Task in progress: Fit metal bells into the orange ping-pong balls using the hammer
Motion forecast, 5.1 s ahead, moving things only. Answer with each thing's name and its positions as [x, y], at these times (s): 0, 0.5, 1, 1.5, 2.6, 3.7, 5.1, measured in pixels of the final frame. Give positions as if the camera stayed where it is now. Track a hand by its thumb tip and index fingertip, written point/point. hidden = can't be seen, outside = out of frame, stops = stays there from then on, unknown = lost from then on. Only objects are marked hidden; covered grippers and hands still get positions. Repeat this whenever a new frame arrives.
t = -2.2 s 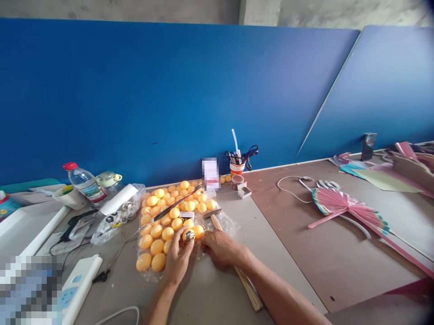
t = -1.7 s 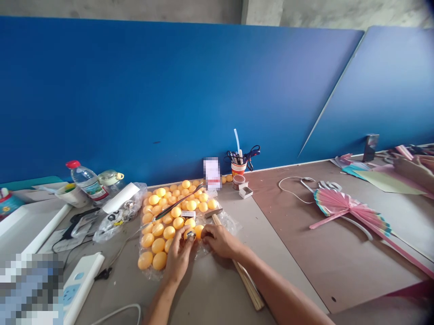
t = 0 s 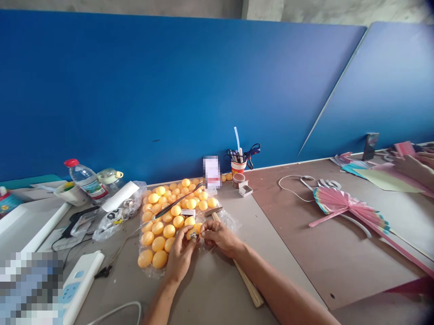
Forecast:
right hand: [199, 235]/[203, 234] [199, 235]/[202, 234] [199, 235]/[203, 238] [199, 235]/[204, 238] [200, 235]/[205, 235] [221, 225]/[218, 217] [214, 234]/[207, 232]

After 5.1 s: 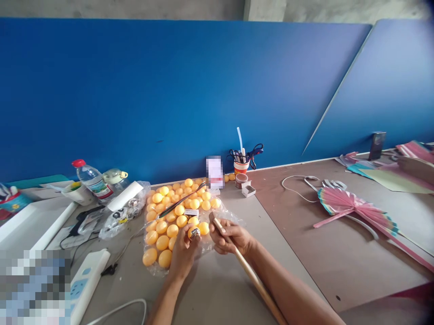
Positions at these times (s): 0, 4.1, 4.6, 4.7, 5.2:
wooden-handled hammer: [241, 259] [228, 256] [228, 259] [229, 258] [234, 253]
right hand: [218, 233]/[210, 231] [202, 238]/[201, 248] [203, 240]/[201, 248] [202, 239]/[200, 248] [210, 224]/[210, 229]

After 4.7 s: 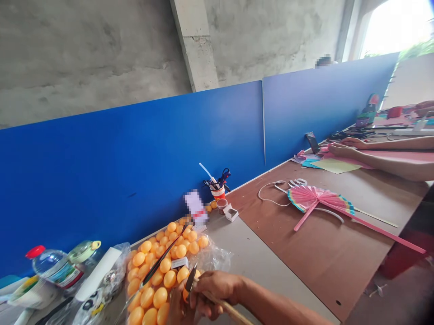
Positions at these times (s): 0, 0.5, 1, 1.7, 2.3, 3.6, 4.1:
wooden-handled hammer: [228, 308] [233, 298] [237, 303] [237, 311] stops
left hand: [194, 292]/[193, 285] [194, 290]/[189, 281] [193, 291]/[188, 281] [193, 291]/[188, 279] [191, 290]/[189, 277] [191, 292]/[191, 280] [190, 290]/[191, 280]
right hand: [195, 294]/[194, 309] [201, 271]/[202, 279] [205, 270]/[206, 272] [209, 272]/[207, 269] [198, 292]/[192, 292] [194, 292]/[192, 288] [195, 289]/[192, 285]

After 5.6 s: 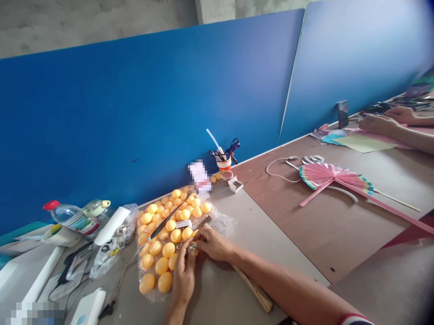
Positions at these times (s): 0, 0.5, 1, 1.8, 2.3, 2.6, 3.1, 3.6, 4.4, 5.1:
orange ping-pong ball with metal bell: [192, 246] [191, 246] [190, 250] [187, 255] [187, 250] [189, 248] [186, 251] [187, 251] [174, 253] [179, 253]
orange ping-pong ball: [196, 234] [196, 234] [196, 234] [196, 234] [196, 234] [196, 234] [196, 234] [196, 234] [196, 234] [194, 251]
left hand: [192, 248]/[193, 238] [191, 248]/[192, 237] [191, 247]/[191, 239] [181, 248]/[189, 245] unknown
right hand: [195, 243]/[195, 245] [199, 248]/[194, 245] [199, 253]/[195, 248] [200, 254]/[194, 252] [198, 251]/[194, 249] [199, 248]/[193, 246] [202, 245]/[194, 244] [208, 236]/[202, 224] [203, 242]/[196, 234] [204, 248]/[198, 241]

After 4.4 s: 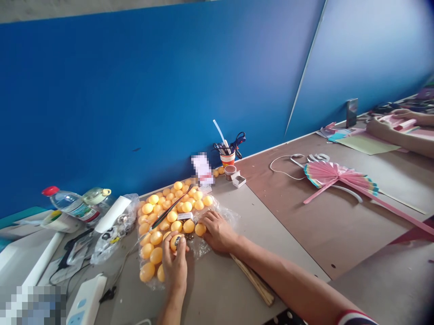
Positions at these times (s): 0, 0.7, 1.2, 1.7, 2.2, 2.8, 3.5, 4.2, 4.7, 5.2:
orange ping-pong ball with metal bell: [176, 243] [180, 243] [182, 243] hidden hidden [179, 243] [181, 242] [185, 241] [167, 245] [178, 244]
orange ping-pong ball: [200, 229] [200, 239] [196, 237] [196, 213] [194, 207] hidden hidden hidden hidden hidden
right hand: [205, 233]/[198, 226] [206, 240]/[200, 233] [205, 235]/[199, 229] [203, 212]/[199, 204] [200, 208]/[195, 197] [192, 226]/[188, 220] [201, 209]/[195, 202] [198, 209]/[192, 210] [188, 232]/[187, 235] [189, 227]/[188, 231]

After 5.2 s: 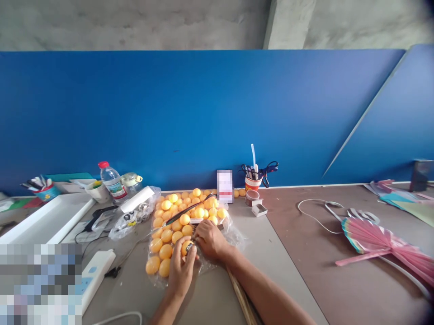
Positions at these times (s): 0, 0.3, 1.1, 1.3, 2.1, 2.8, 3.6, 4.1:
left hand: [195, 243]/[192, 240] [199, 246]/[196, 241] [198, 247]/[193, 235] [198, 246]/[192, 234] [194, 243]/[192, 231] [195, 244]/[192, 237] [197, 245]/[192, 230] [196, 244]/[192, 235]
right hand: [199, 235]/[198, 240] [204, 230]/[201, 233] [203, 229]/[201, 228] [201, 232]/[200, 228] [198, 237]/[200, 237] [197, 240]/[199, 240] [194, 246]/[196, 245] [194, 245]/[196, 244]

